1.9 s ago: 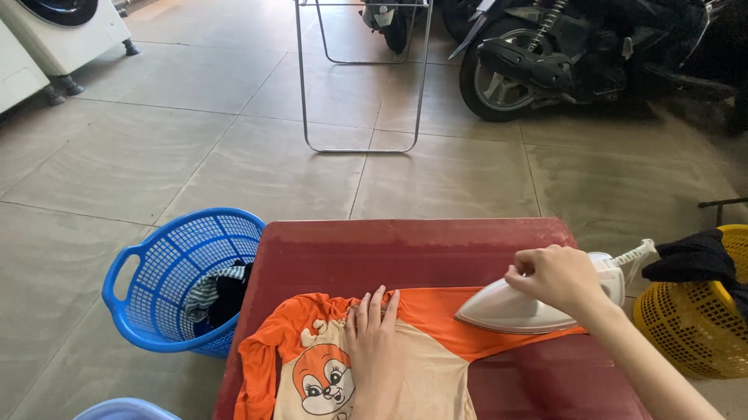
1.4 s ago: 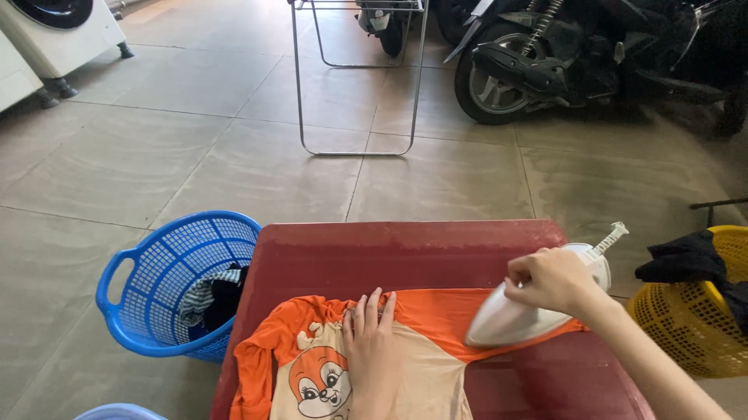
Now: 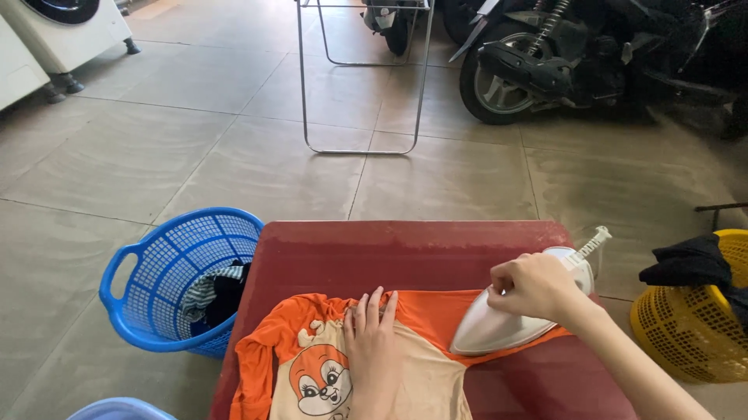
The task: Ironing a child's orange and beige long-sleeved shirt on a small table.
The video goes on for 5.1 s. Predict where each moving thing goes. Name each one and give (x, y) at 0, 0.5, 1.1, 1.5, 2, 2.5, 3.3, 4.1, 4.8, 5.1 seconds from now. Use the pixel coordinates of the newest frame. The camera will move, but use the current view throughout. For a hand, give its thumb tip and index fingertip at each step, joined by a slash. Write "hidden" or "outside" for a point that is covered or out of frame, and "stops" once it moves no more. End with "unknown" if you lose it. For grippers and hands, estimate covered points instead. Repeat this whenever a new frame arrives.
white clothes iron: (521, 306) (519, 302) (509, 298) (509, 299) (505, 247) (546, 216) stops
orange and beige child's shirt: (380, 359) (380, 359) (379, 358) (377, 358) (377, 356) (378, 351) (374, 355) (490, 354) (501, 354) (501, 356)
left hand: (380, 333)/(392, 293) (382, 334)/(394, 293) (381, 331)/(392, 293) (380, 332)/(392, 293) (381, 329)/(391, 293) (381, 331)/(390, 293) (335, 379)/(343, 357) (420, 376)/(422, 360) (258, 349)/(251, 336) (289, 335)/(283, 339)
right hand: (496, 290)/(507, 296) (490, 282)/(500, 290) (480, 267)/(494, 279) (480, 269)/(492, 281) (513, 195)/(506, 211) (589, 219)/(581, 225) (371, 361)/(386, 312) (499, 360)/(504, 313) (404, 387)/(394, 355) (389, 360)/(378, 352)

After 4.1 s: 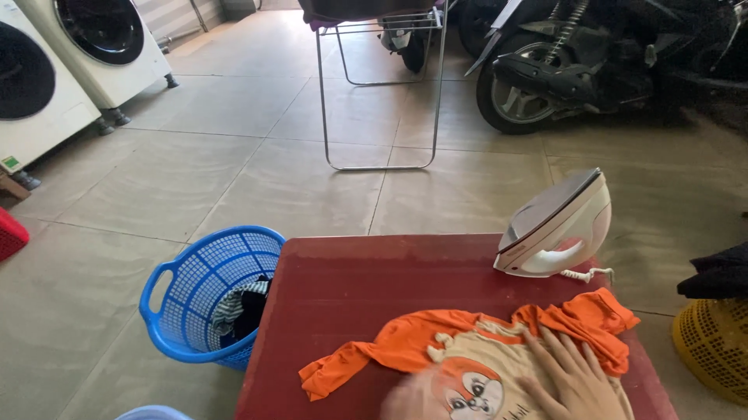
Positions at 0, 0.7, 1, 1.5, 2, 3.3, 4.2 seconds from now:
left hand: (437, 393)/(440, 376) (279, 363)/(272, 350) (307, 349)/(302, 353) (306, 368)/(301, 362) (306, 360)/(305, 365) (304, 371)/(288, 326) (456, 371)/(442, 334)
right hand: (518, 378)/(523, 328) (420, 403)/(409, 370) (403, 375)/(392, 367) (384, 369)/(372, 356) (384, 366)/(372, 351) (382, 372)/(381, 327) (469, 316)/(478, 326)

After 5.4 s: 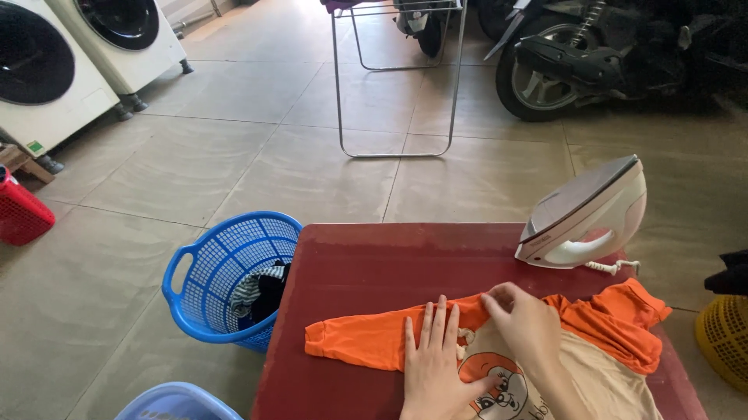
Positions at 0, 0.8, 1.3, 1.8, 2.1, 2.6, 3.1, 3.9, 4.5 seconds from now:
left hand: (503, 376)/(454, 305) (334, 331)/(315, 343) (339, 354)/(316, 355) (330, 333)/(316, 351) (320, 331)/(320, 339) (306, 322)/(302, 321) (309, 338)/(291, 296) (312, 322)/(305, 325) (331, 326)/(328, 331)
right hand: (482, 296)/(488, 301) (425, 347)/(440, 299) (425, 348)/(477, 297) stops

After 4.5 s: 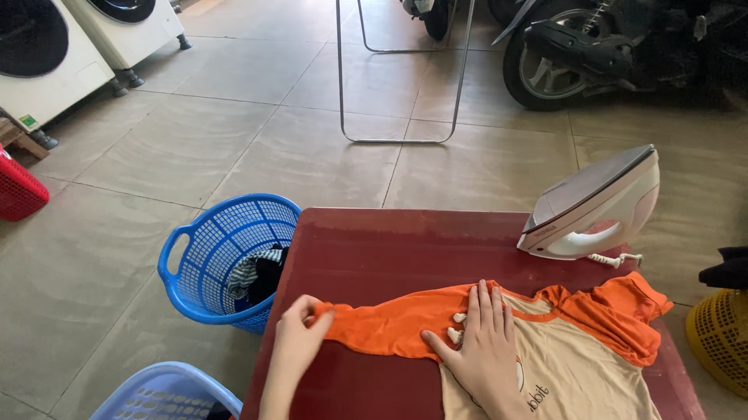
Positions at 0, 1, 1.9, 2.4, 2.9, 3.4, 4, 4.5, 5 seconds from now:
white clothes iron: (593, 207) (593, 207) (593, 207) (593, 207) (547, 228) (392, 330) (388, 336) (393, 317) (382, 328)
orange and beige child's shirt: (538, 351) (538, 353) (535, 352) (523, 355) (519, 354) (504, 358) stops
left hand: (330, 312)/(327, 316) (312, 307)/(307, 298) (366, 345)/(359, 309) (367, 354)/(356, 323) (336, 351)/(325, 320) (311, 350)/(302, 317) (304, 352)/(294, 317) stops
right hand: (425, 332)/(475, 286) (424, 333)/(475, 285) (418, 344)/(422, 299) (596, 248)/(636, 228) (539, 220)/(567, 221) (365, 320)/(384, 297) (367, 328)/(376, 310) (373, 305)/(380, 289) (360, 323)/(369, 307)

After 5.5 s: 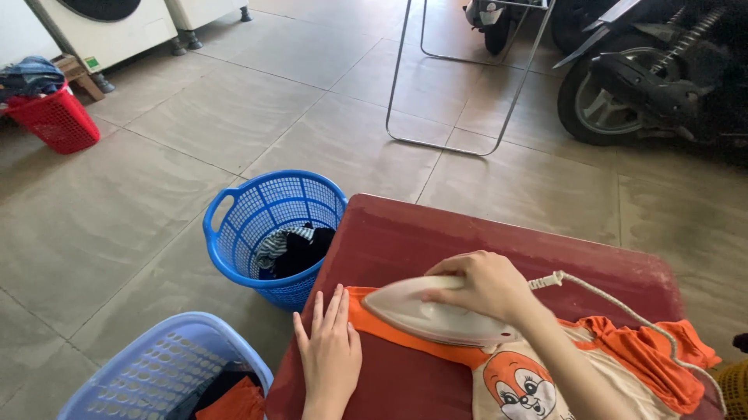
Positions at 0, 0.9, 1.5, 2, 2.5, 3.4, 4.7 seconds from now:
white clothes iron: (444, 309) (447, 316) (448, 316) (451, 316) (456, 318) (455, 315) (466, 313)
right hand: (422, 298)/(430, 284) (429, 304)/(433, 292) (432, 310)/(437, 295) (436, 310)/(441, 294) (441, 315)/(444, 301) (437, 303)/(442, 291) (448, 301)/(451, 289)

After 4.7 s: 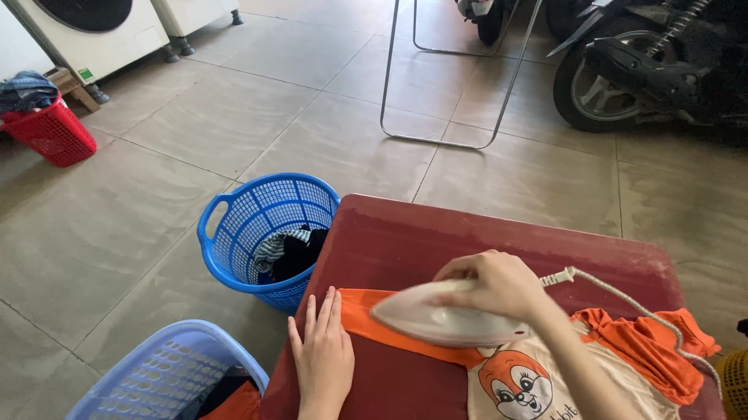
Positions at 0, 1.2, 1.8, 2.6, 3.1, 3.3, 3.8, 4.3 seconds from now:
white clothes iron: (452, 313) (450, 318) (433, 290) (447, 323) (447, 328) (447, 321) (447, 326) (444, 321)
right hand: (433, 301)/(438, 288) (434, 312)/(439, 299) (415, 266)/(423, 260) (426, 310)/(434, 295) (430, 317)/(436, 301) (427, 311)/(432, 296) (426, 319)/(433, 304) (425, 312)/(432, 298)

